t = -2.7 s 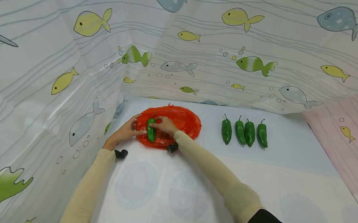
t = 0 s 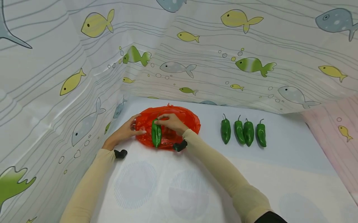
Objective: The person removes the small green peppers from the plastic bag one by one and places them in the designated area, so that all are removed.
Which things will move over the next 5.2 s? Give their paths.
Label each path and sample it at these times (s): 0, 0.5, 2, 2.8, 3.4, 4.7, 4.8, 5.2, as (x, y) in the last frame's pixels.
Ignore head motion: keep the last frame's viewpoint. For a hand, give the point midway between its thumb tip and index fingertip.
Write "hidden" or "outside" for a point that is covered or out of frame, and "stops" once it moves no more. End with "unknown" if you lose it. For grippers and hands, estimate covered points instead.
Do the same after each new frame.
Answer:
small green pepper: (157, 133) (159, 133) (174, 127) (185, 126) (196, 126) (219, 126) (222, 126) (231, 127)
right hand: (152, 122) (154, 121) (170, 114) (182, 113) (194, 114) (219, 114) (222, 114) (232, 116)

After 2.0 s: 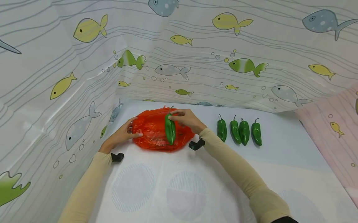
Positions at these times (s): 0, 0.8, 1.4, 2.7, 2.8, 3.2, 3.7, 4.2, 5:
small green pepper: (170, 129) (181, 128) (192, 127) (215, 126) (218, 126) (227, 127) (236, 128) (244, 130) (255, 132)
right hand: (166, 116) (178, 115) (189, 116) (214, 114) (217, 114) (226, 116) (235, 117) (243, 118) (254, 121)

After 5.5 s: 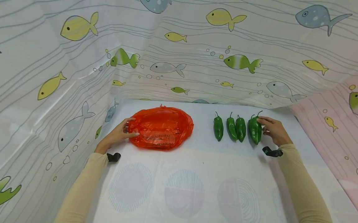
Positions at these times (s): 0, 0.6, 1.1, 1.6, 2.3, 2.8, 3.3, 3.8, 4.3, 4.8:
small green pepper: (256, 130) (262, 130) stops
left hand: (132, 127) (132, 127) (132, 127) (132, 127) (132, 127) (129, 123) (127, 114) (136, 119) unknown
right hand: (257, 119) (262, 118) (262, 120) (262, 121) (262, 121) (267, 120) (271, 115) (260, 121) (253, 122) (252, 123)

